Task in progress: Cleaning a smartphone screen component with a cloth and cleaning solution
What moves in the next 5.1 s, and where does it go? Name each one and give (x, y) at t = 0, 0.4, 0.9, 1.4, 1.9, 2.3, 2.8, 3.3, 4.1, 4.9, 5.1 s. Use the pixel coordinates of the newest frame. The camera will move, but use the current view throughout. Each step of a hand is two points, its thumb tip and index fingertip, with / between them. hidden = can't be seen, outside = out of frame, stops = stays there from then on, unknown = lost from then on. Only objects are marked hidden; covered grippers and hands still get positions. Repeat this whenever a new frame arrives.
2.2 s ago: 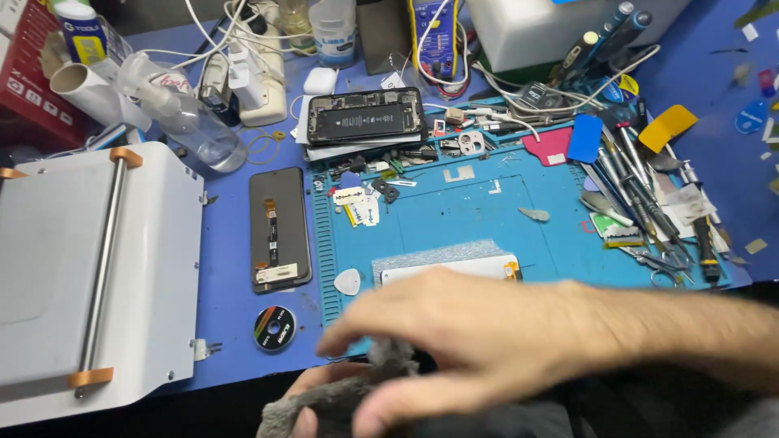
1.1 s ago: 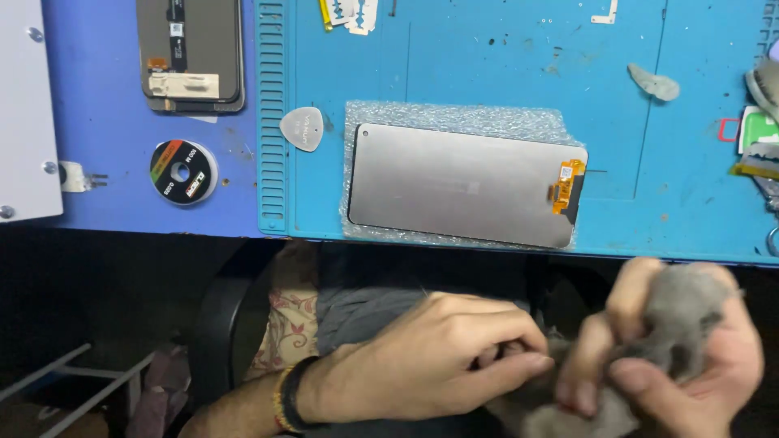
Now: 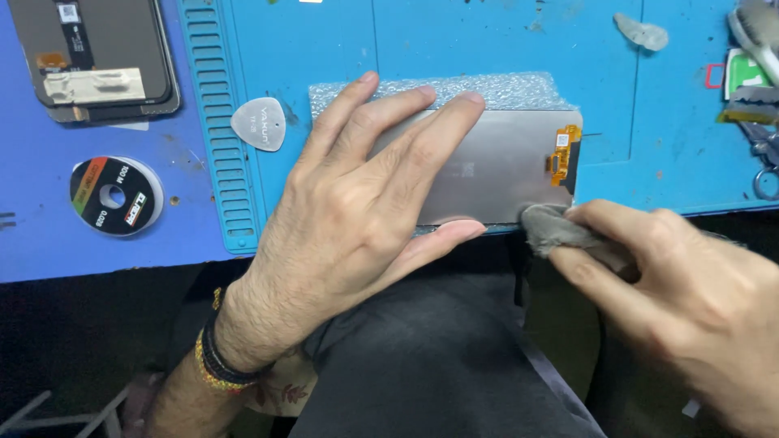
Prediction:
phone display panel with orange flex cable: (460, 168) (462, 169) (458, 169) (456, 168) (454, 166) (457, 165) (453, 167) (457, 163) (428, 166) stops
grey cleaning cloth: (570, 235) (532, 213) (519, 171) (508, 166) (519, 149) (525, 128) (471, 177) (468, 191) (442, 151) (385, 136) (408, 125)
left hand: (490, 217)/(470, 102) (486, 224)/(469, 101) (491, 251)/(437, 88) (491, 250)/(439, 84) (491, 251)/(444, 76) (489, 247)/(443, 76) (494, 242)/(445, 75) (495, 230)/(445, 75) (427, 231)/(260, 101) (431, 241)/(281, 114) (433, 240)/(283, 112)
right hand: (592, 251)/(563, 229) (551, 235)/(525, 223) (548, 214)/(501, 192) (538, 219)/(498, 187) (544, 208)/(498, 169) (549, 192)/(494, 164) (517, 196)/(480, 177) (508, 206)/(470, 182) (494, 178)/(436, 159) (437, 194)/(392, 177) (440, 188)/(400, 170)

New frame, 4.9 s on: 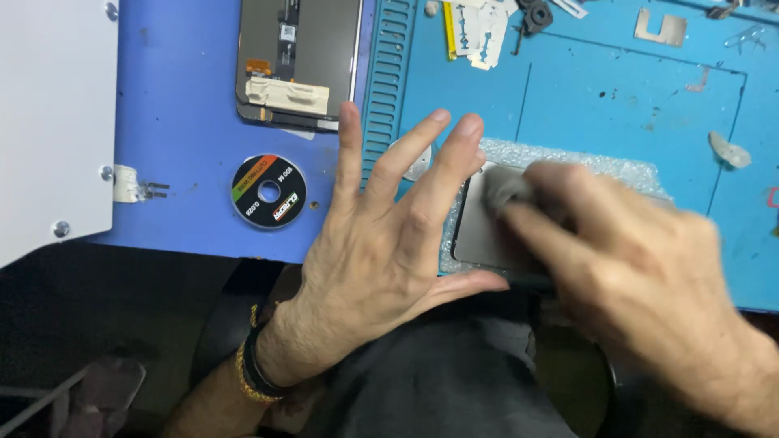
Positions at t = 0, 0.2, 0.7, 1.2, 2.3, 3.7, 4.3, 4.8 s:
grey cleaning cloth: (511, 191) (536, 187) (526, 183) (530, 191) (553, 193) (556, 190) (534, 193) (511, 221)
left hand: (513, 286)/(465, 163) (514, 285)/(468, 162) (514, 287)/(470, 164) (520, 269)/(468, 157) stops
right hand: (549, 250)/(509, 227) (554, 246)/(518, 222) (550, 230)/(515, 218) (581, 234)/(534, 193) (597, 231)/(538, 193) (599, 232)/(543, 193) (593, 255)/(534, 202) (551, 236)/(520, 215)

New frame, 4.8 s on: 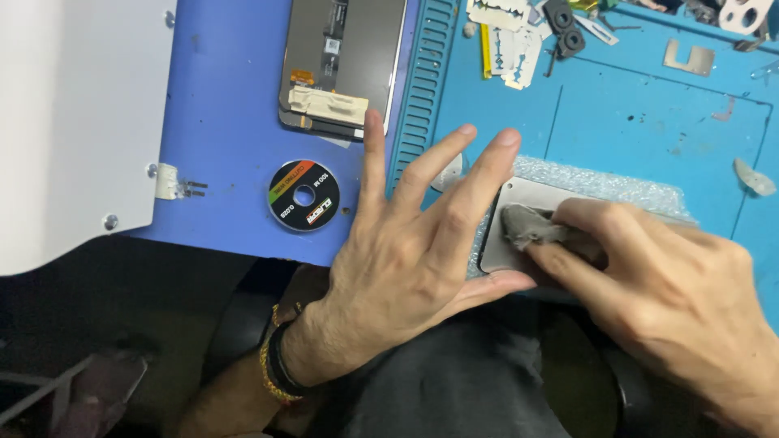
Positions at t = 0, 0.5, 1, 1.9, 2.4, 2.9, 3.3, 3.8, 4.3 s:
phone display panel with orange flex cable: (589, 241) (594, 237) (590, 237) (593, 243) (630, 245) (642, 249) (664, 284) (736, 198) (747, 184)
grey cleaning cloth: (536, 227) (537, 218) (520, 240) (542, 312) (676, 323) outside (769, 297) (776, 325) outside
left hand: (544, 280)/(502, 158) (546, 287)/(499, 150) (550, 303)/(506, 152) (534, 306)/(537, 161) (570, 277)/(560, 164) (623, 300)/(665, 182) (654, 293)/(721, 262) outside/(748, 203) outside/(742, 169)
right hand: (576, 244)/(546, 222) (569, 234)/(540, 225) (547, 258)/(530, 255) (568, 344)/(526, 321) unknown

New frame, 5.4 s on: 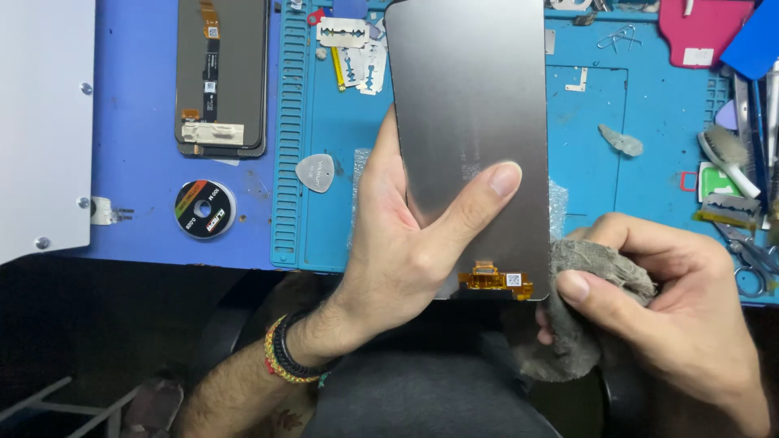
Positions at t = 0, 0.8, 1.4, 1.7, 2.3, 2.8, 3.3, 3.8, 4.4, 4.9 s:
phone display panel with orange flex cable: (472, 146) (485, 177) (496, 205) (507, 230) (452, 180) (472, 214) (419, 151) (424, 160) (426, 159) (469, 203)
grey cleaning cloth: (590, 292) (598, 288) (612, 261) (621, 243) (555, 251) (560, 234) (569, 316) (555, 294) (550, 293) (581, 249)
bubble wrap sheet: (556, 209) (556, 209) (556, 209) (556, 209) (564, 174) (576, 157) (551, 165) stops
left hand: (506, 169)/(478, 96) (519, 202)/(487, 120) (523, 222)/(487, 143) (544, 241)/(507, 154) (492, 190)/(461, 105) (507, 217)/(484, 130) (449, 163)/(422, 82) (455, 179)/(426, 107) (456, 180)/(429, 112) (499, 229)/(477, 151)
right hand: (556, 276)/(579, 296) (564, 267)/(586, 288) (559, 259)/(588, 284) (566, 237)/(586, 258) (510, 242)/(532, 262) (529, 201)/(557, 225) (533, 272)/(550, 290) (528, 245)/(544, 268) (517, 253)/(533, 272) (546, 217)/(569, 246)

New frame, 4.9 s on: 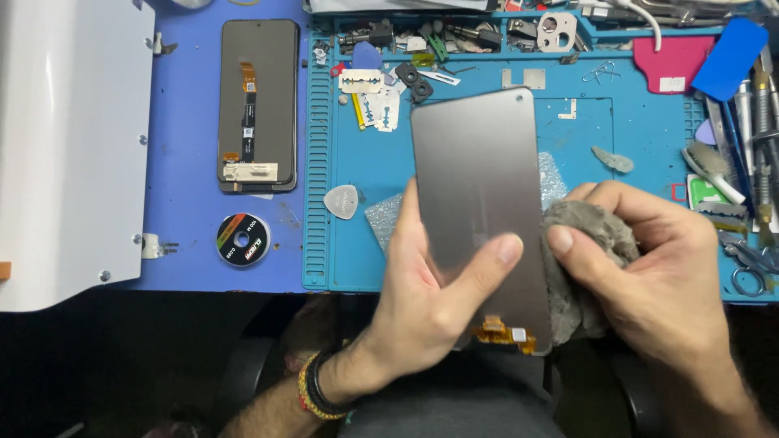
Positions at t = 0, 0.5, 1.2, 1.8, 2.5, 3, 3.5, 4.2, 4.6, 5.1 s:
phone display panel with orange flex cable: (483, 219) (480, 230) (479, 256) (498, 282) (514, 305) (489, 292) (487, 276) (441, 236) (452, 242) (479, 283)
grey cleaning cloth: (584, 255) (581, 253) (569, 270) (585, 245) (603, 212) (583, 263) (574, 224) (565, 330) (567, 313) (588, 272)
left hand: (512, 239)/(486, 175) (518, 257)/(495, 191) (483, 189)/(466, 154) (513, 219)/(483, 161) (527, 241)/(497, 174) (509, 230)/(480, 185) (496, 214)/(470, 173) (442, 177)/(411, 145) (452, 182)/(413, 126) (481, 212)/(462, 163)
right hand: (551, 229)/(574, 253) (552, 232)/(587, 264) (536, 249)/(560, 270) (549, 227)/(585, 254) (562, 200)/(596, 236) (548, 239)/(587, 272) (536, 208)/(572, 242) (520, 312)/(570, 339) (528, 302)/(566, 330) (559, 243)/(587, 275)

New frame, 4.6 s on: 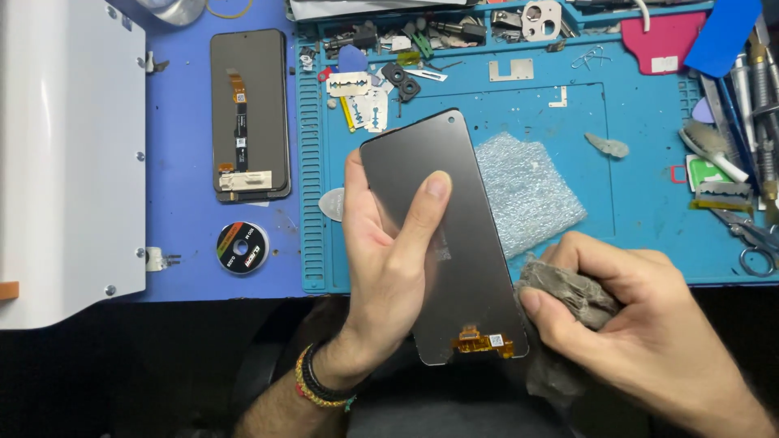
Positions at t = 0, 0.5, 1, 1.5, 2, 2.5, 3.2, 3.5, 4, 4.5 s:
phone display panel with orange flex cable: (443, 238) (469, 278) (470, 269) (494, 295) (498, 307) (447, 259) (489, 286) (500, 303) (386, 244) (461, 231)
grey cleaning cloth: (566, 304) (584, 261) (588, 262) (604, 231) (611, 220) (569, 326) (596, 224) (613, 207) (540, 370) (565, 362)
left hand: (437, 178)/(398, 125) (465, 206)/(447, 159) (476, 218)/(450, 175) (499, 240)/(466, 183) (504, 245)/(476, 195) (449, 201)/(408, 150) (497, 228)/(467, 187) (504, 237)/(476, 190) (381, 197)/(346, 131) (481, 216)/(483, 140)
right hand: (526, 295)/(566, 321) (552, 233)/(583, 264) (553, 252)/(592, 288) (568, 227)/(613, 260) (567, 218)/(608, 249) (530, 321)/(580, 335) (553, 222)/(595, 249) (566, 211)/(607, 241) (526, 374)/(583, 383) (529, 371)/(565, 383)

